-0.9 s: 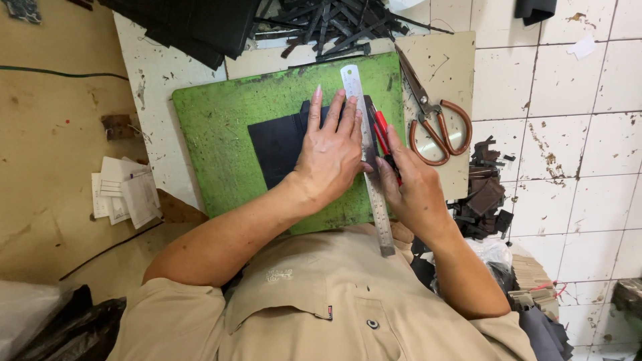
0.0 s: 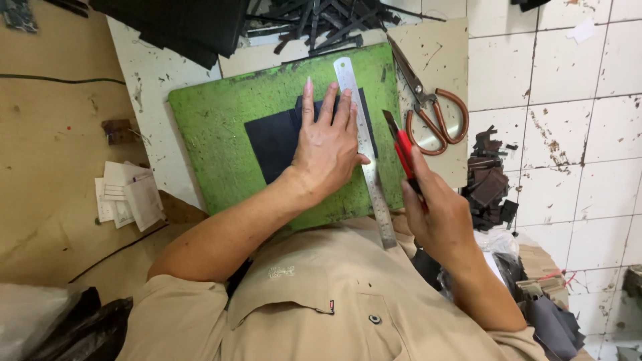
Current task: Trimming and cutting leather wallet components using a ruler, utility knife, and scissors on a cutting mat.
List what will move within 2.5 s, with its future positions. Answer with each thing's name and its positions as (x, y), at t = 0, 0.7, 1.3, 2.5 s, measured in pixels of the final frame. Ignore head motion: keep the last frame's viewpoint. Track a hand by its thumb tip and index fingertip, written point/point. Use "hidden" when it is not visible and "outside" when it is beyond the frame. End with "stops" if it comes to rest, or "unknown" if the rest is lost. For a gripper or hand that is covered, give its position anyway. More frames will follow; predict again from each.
steel ruler: (366, 153) (365, 151) (365, 159) (357, 177)
red utility knife: (404, 155) (383, 162) (392, 210) (364, 180)
scissors with brown handles: (423, 98) (423, 98) (423, 98) (419, 143)
left hand: (369, 163)/(354, 106) (369, 161)/(354, 107) (365, 166)/(353, 105) (301, 113)/(311, 96)
right hand: (405, 186)/(411, 152) (386, 193)/(387, 156) (371, 223)/(396, 195) (405, 179)/(408, 144)

